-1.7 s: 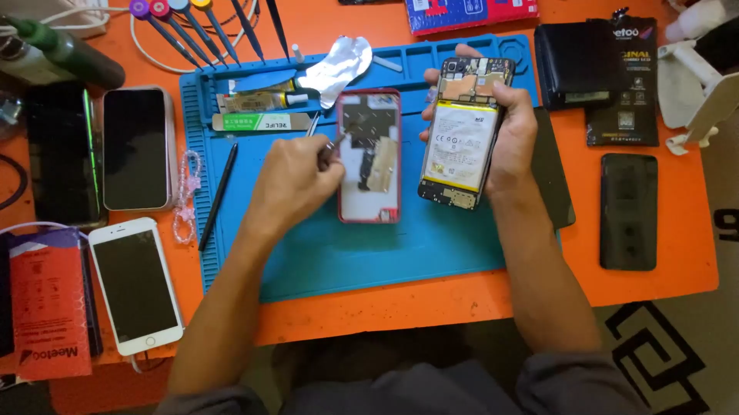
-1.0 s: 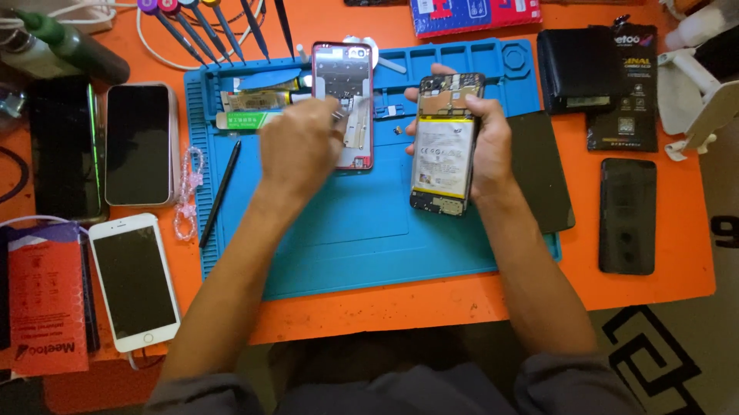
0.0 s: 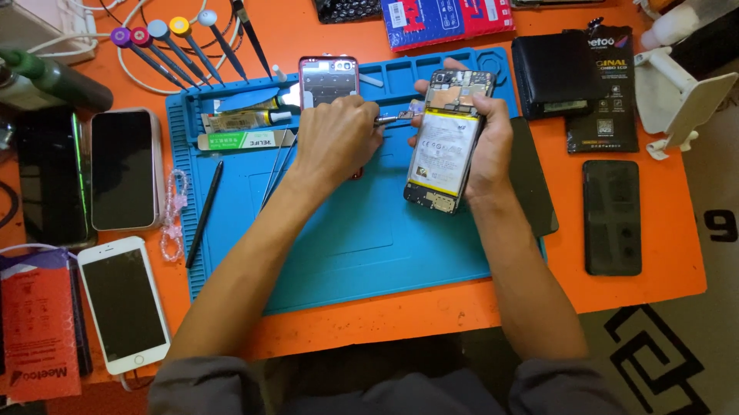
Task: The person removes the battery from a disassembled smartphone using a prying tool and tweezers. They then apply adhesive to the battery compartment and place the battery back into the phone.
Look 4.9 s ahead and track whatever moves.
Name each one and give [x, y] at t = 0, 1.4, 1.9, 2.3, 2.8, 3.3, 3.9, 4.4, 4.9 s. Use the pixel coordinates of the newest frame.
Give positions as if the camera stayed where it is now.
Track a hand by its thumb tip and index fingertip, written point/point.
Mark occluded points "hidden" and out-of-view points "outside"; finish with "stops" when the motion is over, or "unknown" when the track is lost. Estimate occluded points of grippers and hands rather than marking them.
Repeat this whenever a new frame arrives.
opened smartphone with exposed battery: [448, 141] [402, 171] [343, 180] [338, 181] [341, 185] [338, 185] [336, 183] [343, 187] [344, 186]
silver precision screwdriver: [386, 119] [327, 166] [289, 172] [287, 170] [291, 171] [284, 174] [282, 177] [291, 176] [295, 174]
left hand: [384, 125]/[367, 124] [339, 181]/[337, 173] [338, 170]/[340, 160] [333, 171]/[335, 157] [338, 175]/[342, 171] [340, 171]/[339, 173] [342, 173]/[330, 187] [340, 176]/[344, 174] [338, 177]/[345, 167]
right hand: [476, 96]/[447, 66] [422, 119]/[391, 105] [379, 149]/[377, 123] [366, 152]/[357, 143] [368, 159]/[369, 150] [368, 160]/[350, 149] [360, 163]/[337, 152] [359, 172]/[360, 147] [360, 162]/[354, 158]

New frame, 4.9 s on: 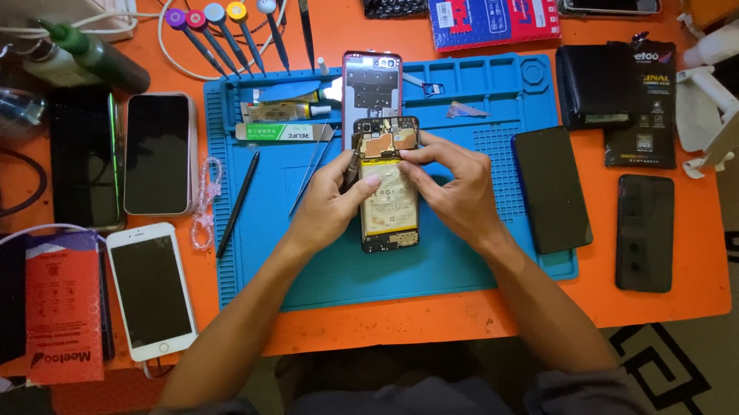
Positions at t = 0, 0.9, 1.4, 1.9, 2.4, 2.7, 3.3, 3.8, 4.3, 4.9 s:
opened smartphone with exposed battery: [388, 184] [408, 179] [446, 156] [429, 163] [420, 156] [423, 152] stops
green and white metal prying tool: [284, 131] [284, 131] [284, 131] [296, 132] [304, 139] [344, 188] [353, 208] [346, 211] [356, 213] [342, 194]
silver precision screwdriver: [351, 171] [363, 153] [389, 194] [357, 203] stops
left hand: [384, 175]/[389, 166] [365, 161]/[376, 169] [377, 192]/[379, 184] [278, 134]/[287, 129] [313, 138]/[282, 88] [387, 189]/[375, 161] [370, 180]/[385, 170] [368, 185]/[383, 170] [372, 184]/[386, 176] [367, 174]/[379, 167]
right hand: [405, 161]/[401, 157] [420, 160]/[430, 95] [466, 138]/[466, 94] [448, 143]/[452, 99] [441, 136]/[455, 99] [445, 134]/[469, 86] [440, 134]/[445, 101] [444, 135]/[452, 99] stops

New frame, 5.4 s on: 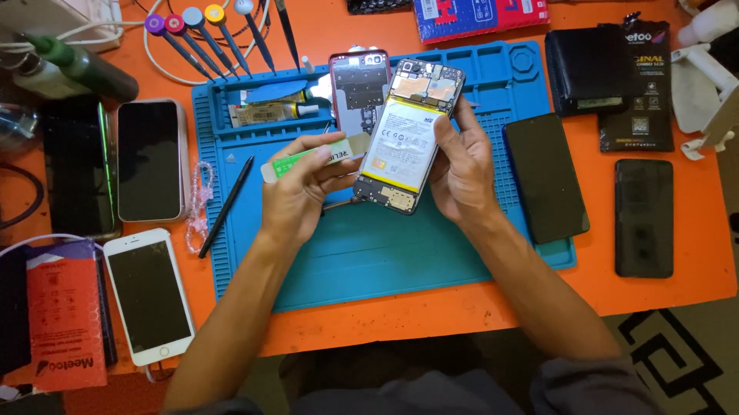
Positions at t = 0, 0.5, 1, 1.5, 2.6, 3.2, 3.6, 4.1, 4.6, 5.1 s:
opened smartphone with exposed battery: [409, 137] [407, 135] [403, 134] [404, 132] [413, 131] [415, 121] [419, 116] [419, 122] [418, 123] [407, 143]
green and white metal prying tool: [314, 157] [312, 156] [308, 158] [314, 159] [309, 180] [340, 194] [318, 171] [319, 162] [307, 175] [334, 203]
left hand: [328, 148]/[342, 134] [323, 150]/[339, 134] [322, 151]/[334, 133] [323, 152]/[337, 133] [327, 156]/[324, 142] [372, 176]/[363, 176] [348, 160]/[354, 153] [341, 155]/[350, 145] [348, 167]/[341, 158] [362, 195]/[379, 171]
right hand: [442, 118]/[443, 85] [440, 119]/[437, 86] [434, 119]/[432, 84] [444, 118]/[431, 87] [438, 117]/[449, 96] [442, 122]/[455, 100] [457, 117]/[460, 97] [461, 112]/[449, 102] [473, 111]/[468, 78] [469, 111]/[438, 88]

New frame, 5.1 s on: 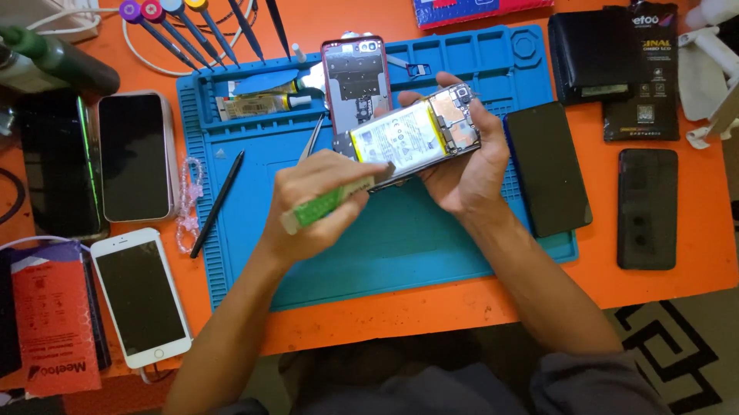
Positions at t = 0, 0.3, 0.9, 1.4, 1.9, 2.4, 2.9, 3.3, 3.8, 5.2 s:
opened smartphone with exposed battery: [408, 137] [410, 142] [410, 147] [412, 148] [412, 148] [412, 144] [415, 138] [410, 140] [382, 161] [383, 147]
green and white metal prying tool: [331, 202] [341, 205] [336, 204] [334, 206] [331, 204] [331, 214] [350, 243] [329, 215] [338, 226] [362, 254]
left hand: [361, 193]/[379, 168] [375, 201]/[388, 174] [372, 203]/[389, 180] [369, 204]/[386, 186] [369, 203]/[384, 183] [372, 198]/[389, 184] [382, 199]/[399, 188] [376, 196]/[390, 179] [389, 206]/[404, 190] [387, 190]/[404, 192]
right hand: [473, 103]/[440, 79] [474, 98]/[432, 83] [473, 97]/[427, 93] [475, 98]/[429, 94] [475, 97]/[428, 94] [481, 98]/[433, 91] [489, 98]/[416, 109] [484, 101]/[442, 90] [442, 123]/[406, 114] [420, 154]/[419, 110]

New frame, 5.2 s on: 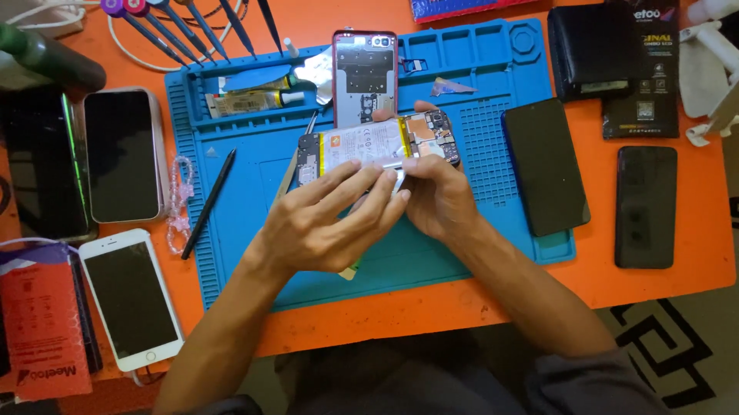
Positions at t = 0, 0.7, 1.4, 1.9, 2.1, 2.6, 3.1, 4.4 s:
opened smartphone with exposed battery: [376, 149] [376, 144] [369, 148] [390, 134] [400, 132] [378, 163] [394, 202] [384, 192]
green and white metal prying tool: [354, 261] [362, 261] [353, 245] [291, 194] [284, 183] [275, 171] stops
left hand: [380, 193]/[398, 196] [392, 185]/[391, 193] [375, 175]/[372, 181] [303, 140]/[318, 137] [282, 144]/[293, 135] [393, 190]/[368, 131] [352, 173]/[371, 153] [379, 212]/[396, 179]
right hand: [415, 155]/[414, 109] [398, 175]/[416, 105] [394, 176]/[410, 108] [421, 154]/[428, 81] [435, 144]/[435, 74] [407, 175]/[399, 92] [381, 191]/[374, 123] [380, 173]/[386, 133]

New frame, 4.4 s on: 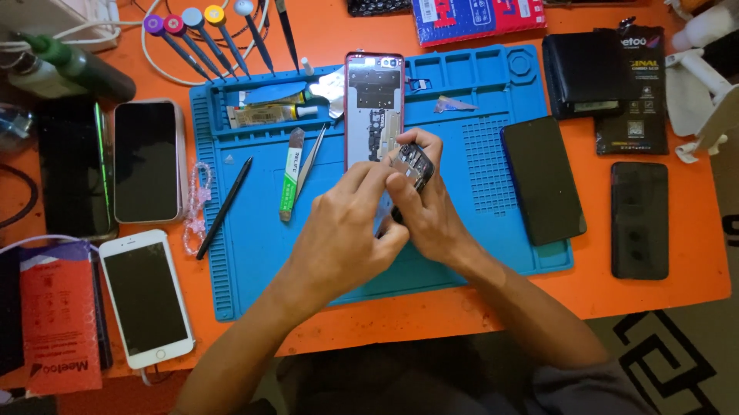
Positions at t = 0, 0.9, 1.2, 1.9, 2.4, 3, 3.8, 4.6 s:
opened smartphone with exposed battery: [394, 196] [397, 202] [396, 202] [395, 205] [389, 209] stops
left hand: [389, 214]/[406, 183] [380, 212]/[404, 163] [381, 208]/[402, 157] [377, 204]/[405, 157] [405, 227]/[400, 169] [394, 199]/[398, 167] [383, 187]/[393, 177] [393, 198]/[397, 174]
right hand: [391, 177]/[396, 143] [402, 164]/[393, 138] [401, 160]/[390, 134] [406, 158]/[393, 138] [394, 165]/[393, 142] [393, 162]/[395, 141] [394, 157]/[392, 138] [400, 171]/[403, 145]

